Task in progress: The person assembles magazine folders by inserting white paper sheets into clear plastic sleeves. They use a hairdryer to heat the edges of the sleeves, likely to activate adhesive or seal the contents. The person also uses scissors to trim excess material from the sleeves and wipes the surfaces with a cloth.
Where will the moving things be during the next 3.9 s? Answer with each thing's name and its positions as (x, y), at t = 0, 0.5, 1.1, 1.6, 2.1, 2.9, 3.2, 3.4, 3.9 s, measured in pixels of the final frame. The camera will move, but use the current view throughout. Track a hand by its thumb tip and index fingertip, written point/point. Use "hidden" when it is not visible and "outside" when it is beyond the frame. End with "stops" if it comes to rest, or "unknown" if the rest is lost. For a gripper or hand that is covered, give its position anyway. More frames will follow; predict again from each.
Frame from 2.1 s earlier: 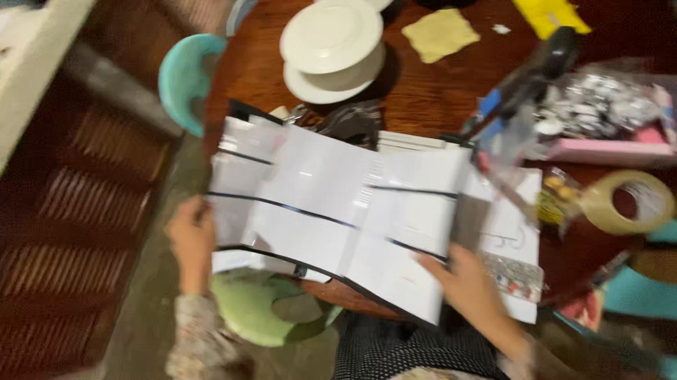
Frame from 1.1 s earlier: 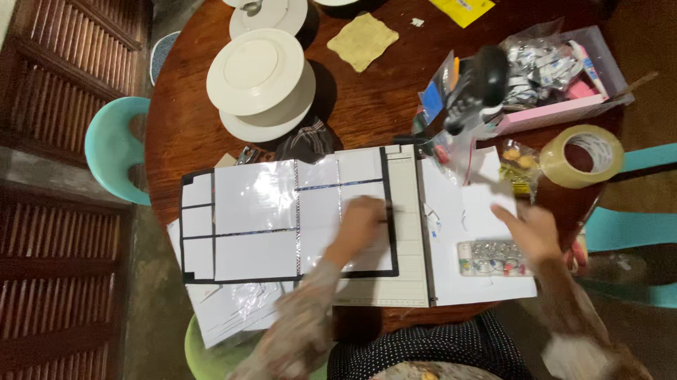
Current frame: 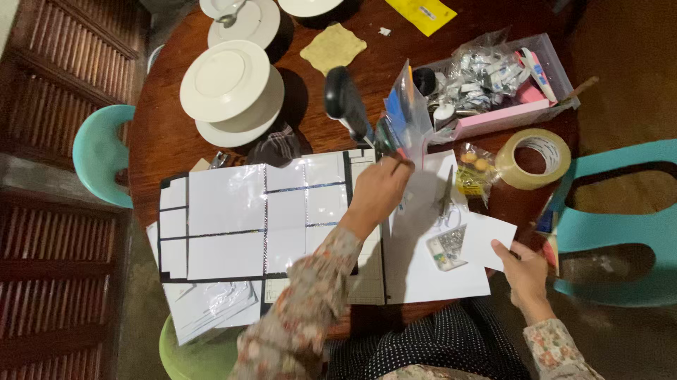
long white paper strip: (418, 190) (331, 221) (336, 208) (343, 201) (340, 199) (341, 199) (343, 199) (343, 199) (338, 198)
small white paper square: (489, 241) (478, 223) (407, 189) stops
left hand: (403, 175)/(409, 166) (276, 238)/(275, 235) (290, 209)/(282, 197) (350, 207)/(353, 187) stops
right hand: (494, 243)/(494, 242) (490, 225)/(493, 224) (366, 212)/(374, 190) (373, 202)/(382, 178) (373, 198)/(379, 177) (387, 194)/(384, 175) (393, 193)/(388, 176) (394, 193)/(389, 176) (381, 195)/(386, 173)

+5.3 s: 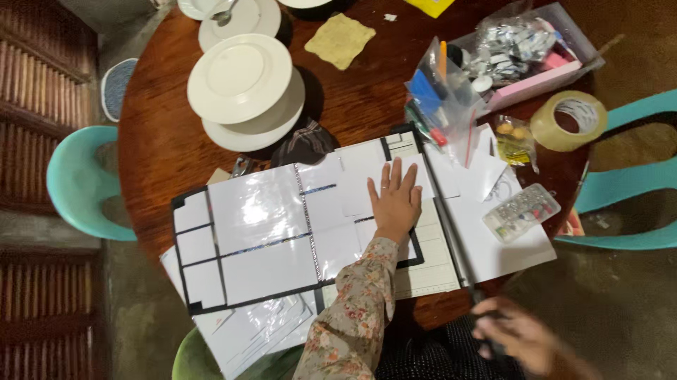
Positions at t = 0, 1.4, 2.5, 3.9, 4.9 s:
black-edged folder with clear sleeves: (294, 227) (357, 233) (463, 227) (444, 220) (444, 220)
long white paper strip: (383, 192) (368, 192) (310, 288) (316, 278) (338, 279)
paper cutter's black-handled blade arm: (471, 290) (430, 114) stops
left hand: (417, 188)/(414, 166) (324, 210)/(326, 211) (267, 311)/(268, 306) (331, 297)/(327, 270) (363, 263)/(360, 239)
right hand: (483, 320)/(475, 315) (464, 227)/(456, 223) (517, 225)/(518, 203) (357, 242)/(358, 230) (364, 241)/(361, 210)

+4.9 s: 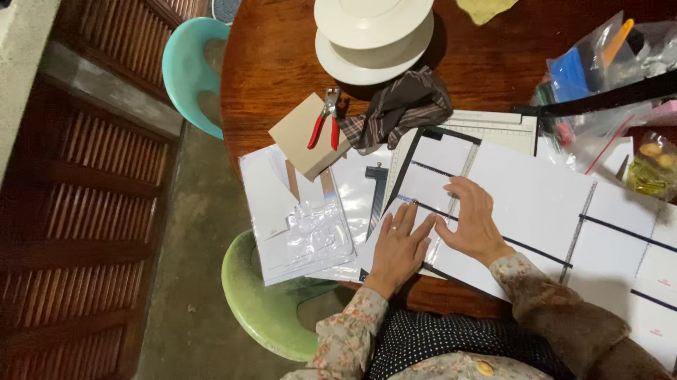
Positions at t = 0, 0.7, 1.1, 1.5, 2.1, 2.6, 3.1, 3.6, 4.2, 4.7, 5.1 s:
left hand: (425, 240)/(431, 215) (428, 243)/(433, 208) (422, 240)/(438, 209) (414, 247)/(419, 218) (427, 240)/(420, 210) (407, 251)/(412, 224) (424, 251)/(440, 221) (423, 253)/(437, 221) (421, 260)/(429, 230) (426, 249)/(437, 222) (424, 246)/(420, 218)
right hand: (437, 218)/(449, 186) (437, 221)/(442, 212) (461, 205)/(459, 185) (431, 220)/(435, 205) (432, 222)/(438, 218) (433, 220)/(438, 215) (448, 203)/(443, 204) (448, 202)/(442, 204) (432, 224)/(434, 219) (463, 208)/(472, 187) (431, 222)/(436, 203)

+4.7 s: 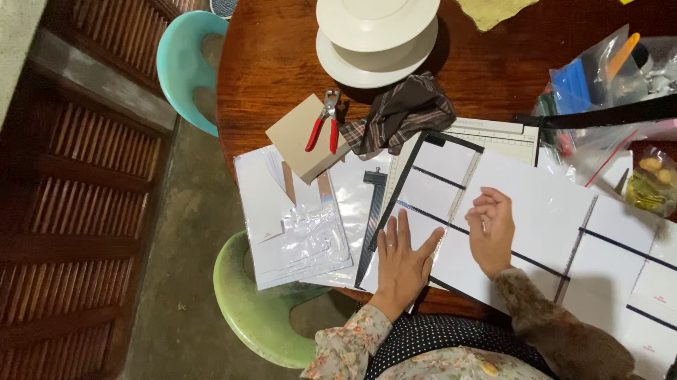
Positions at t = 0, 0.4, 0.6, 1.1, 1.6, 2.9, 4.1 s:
long white paper strip: (400, 255) (401, 261) (400, 260) (399, 256) (400, 247) (411, 231) (415, 230)
left hand: (429, 253)/(440, 226) (426, 250)/(423, 221) (415, 263)/(418, 235) (407, 259)/(417, 231) (417, 247)/(422, 219) (425, 237)/(431, 217) (443, 238)/(434, 200)
right hand: (467, 212)/(476, 190) (434, 225)/(439, 206) (431, 224)/(432, 211) (433, 231)/(428, 222) (432, 229)/(427, 220) (433, 229)/(432, 218) (435, 230)/(435, 221)

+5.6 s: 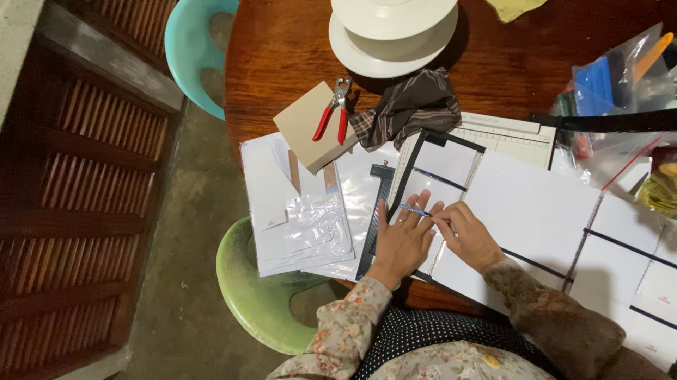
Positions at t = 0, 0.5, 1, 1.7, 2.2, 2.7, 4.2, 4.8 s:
black-edged folder with clear sleeves: (552, 237) (552, 237) (552, 237) (552, 237) (552, 237) (552, 237) (551, 252) (525, 243)
long white paper strip: (420, 225) (419, 223) (419, 223) (419, 223) (419, 223) (419, 223) (514, 250) (518, 247)
small white paper square: (632, 176) (632, 176) (632, 176) (632, 176) (632, 176) (632, 176) (632, 176) (635, 205)
brown plaid cloth: (409, 108) (409, 108) (409, 108) (410, 100) (418, 138) (427, 196) (340, 116) (340, 116)
left hand: (431, 231)/(439, 202) (363, 217)/(366, 210) (389, 234)/(384, 205) (404, 139)/(397, 112) (427, 148)/(429, 134) (434, 211)/(453, 188) (576, 338)/(575, 316) (575, 336)/(570, 281)
right hand: (435, 225)/(437, 219) (423, 229)/(424, 192) (411, 222)/(426, 175) (409, 235)/(405, 202) (436, 228)/(470, 182) (443, 236)/(463, 194) (583, 334)/(574, 306) (623, 209)/(646, 191)

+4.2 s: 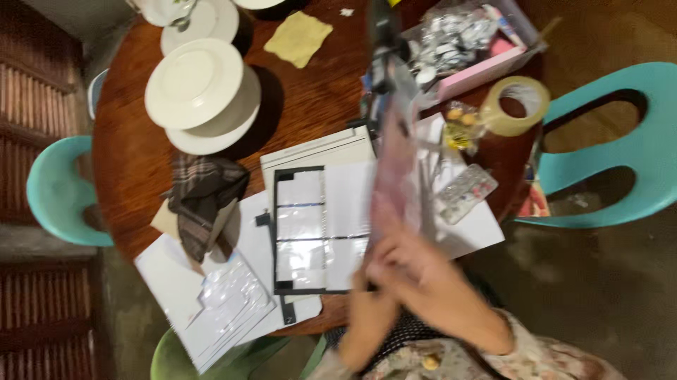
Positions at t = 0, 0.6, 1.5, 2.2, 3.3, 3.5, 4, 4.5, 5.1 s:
black-edged folder with clear sleeves: (370, 222) (367, 222) (410, 204) (411, 195) stops
long white paper strip: (300, 243) (312, 237) (315, 236) (271, 265) hidden hidden hidden hidden hidden
small white paper square: (434, 169) (439, 151) (586, 106) (331, 247) (288, 244) (284, 227) (290, 220) (299, 210) (291, 214)
left hand: (401, 276)/(401, 259) (400, 275)/(380, 237) (544, 245)/(520, 170) (307, 285)/(305, 271) (286, 242)/(297, 230) (299, 234)/(302, 218) (306, 231)/(303, 210) (306, 216)/(294, 193) (305, 220)/(297, 199)
right hand: (389, 272)/(380, 255) (437, 157)/(441, 138) (615, 99)/(628, 94) (337, 218)/(336, 211) (316, 228)/(316, 219) (304, 205)/(298, 191) (304, 193)/(303, 189) (303, 174)/(298, 167) (309, 199)/(307, 160)

